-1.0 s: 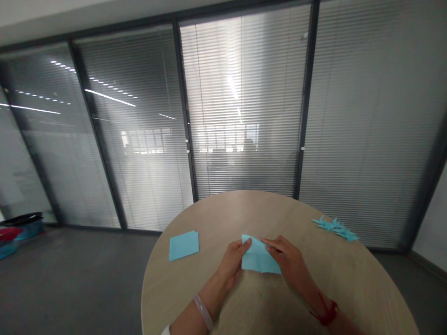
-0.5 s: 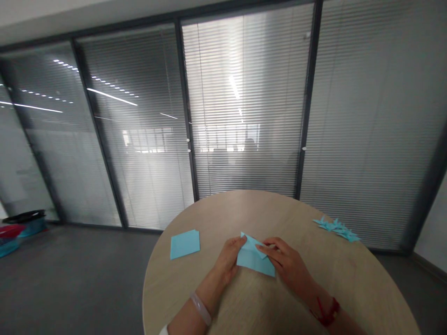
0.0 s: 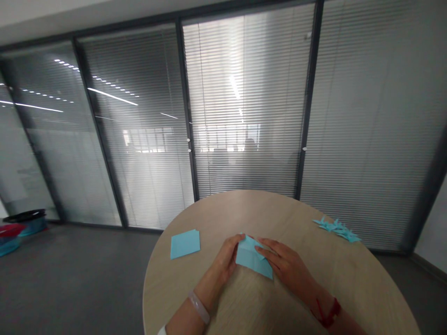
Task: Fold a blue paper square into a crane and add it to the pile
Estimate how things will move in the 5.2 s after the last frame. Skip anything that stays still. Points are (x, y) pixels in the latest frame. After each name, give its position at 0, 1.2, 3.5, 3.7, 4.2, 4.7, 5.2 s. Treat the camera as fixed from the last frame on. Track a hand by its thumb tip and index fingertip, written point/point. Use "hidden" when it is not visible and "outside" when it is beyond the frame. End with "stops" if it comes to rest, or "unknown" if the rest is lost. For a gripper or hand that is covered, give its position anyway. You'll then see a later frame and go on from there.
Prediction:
folded blue paper square: (252, 258) (257, 262) (256, 267) stops
left hand: (247, 234)/(250, 242) (259, 242)/(250, 252) (257, 241)/(255, 248) (257, 241)/(255, 248) (257, 241)/(254, 250) (252, 238)/(256, 247) (257, 243)/(248, 253)
right hand: (268, 257)/(255, 249) (261, 251)/(261, 253) (258, 264)/(263, 263) unknown

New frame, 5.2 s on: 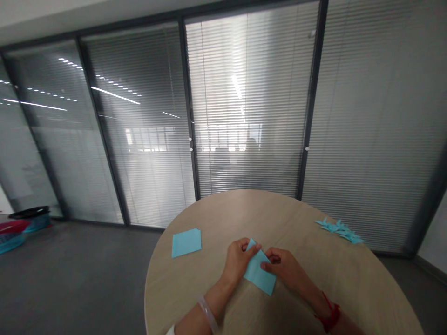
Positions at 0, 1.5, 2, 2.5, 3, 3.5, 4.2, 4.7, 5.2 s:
folded blue paper square: (258, 270) (262, 276) (262, 276) (254, 266) (270, 268) (270, 277) (258, 245) (263, 245) (266, 249)
left hand: (261, 245)/(252, 255) (262, 244)/(260, 256) (258, 241)/(262, 255) (250, 233)/(252, 245) (266, 257)/(259, 260) (269, 265)/(260, 274) (255, 241)/(259, 245) (266, 252)/(269, 253) (269, 257)/(271, 257)
right hand: (260, 265)/(263, 264) (261, 259)/(267, 271) (261, 260)/(268, 272) (266, 259)/(271, 273) (273, 247)/(275, 254) (270, 248)/(269, 258) (267, 259)/(262, 257) (271, 252)/(272, 256) (271, 252)/(272, 243)

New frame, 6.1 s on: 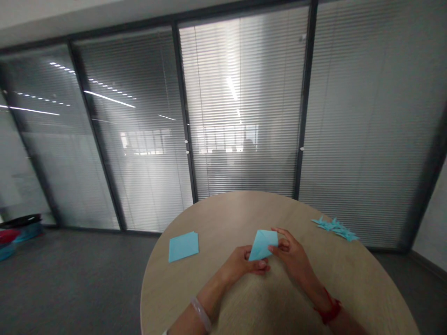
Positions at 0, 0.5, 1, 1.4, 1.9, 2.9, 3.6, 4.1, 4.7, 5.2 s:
folded blue paper square: (263, 244) (263, 244) (263, 243) (263, 242) (261, 245) (260, 253) (260, 254) (258, 252) (255, 246) (252, 244)
left hand: (267, 265)/(268, 256) (266, 265)/(267, 260) (262, 254)/(266, 260) (262, 252)/(267, 259) (263, 251)/(263, 255) (262, 249)/(260, 259) (266, 257)/(261, 255) (264, 255)/(260, 251) (258, 248)/(254, 246) (256, 246)/(251, 245)
right hand: (270, 245)/(272, 230) (268, 247)/(270, 230) (265, 246)/(267, 236) (266, 245)/(270, 231) (265, 248)/(268, 250) (265, 249)/(269, 253) (264, 250)/(266, 238) (266, 247)/(267, 249) (257, 256)/(257, 259) (255, 258)/(256, 260)

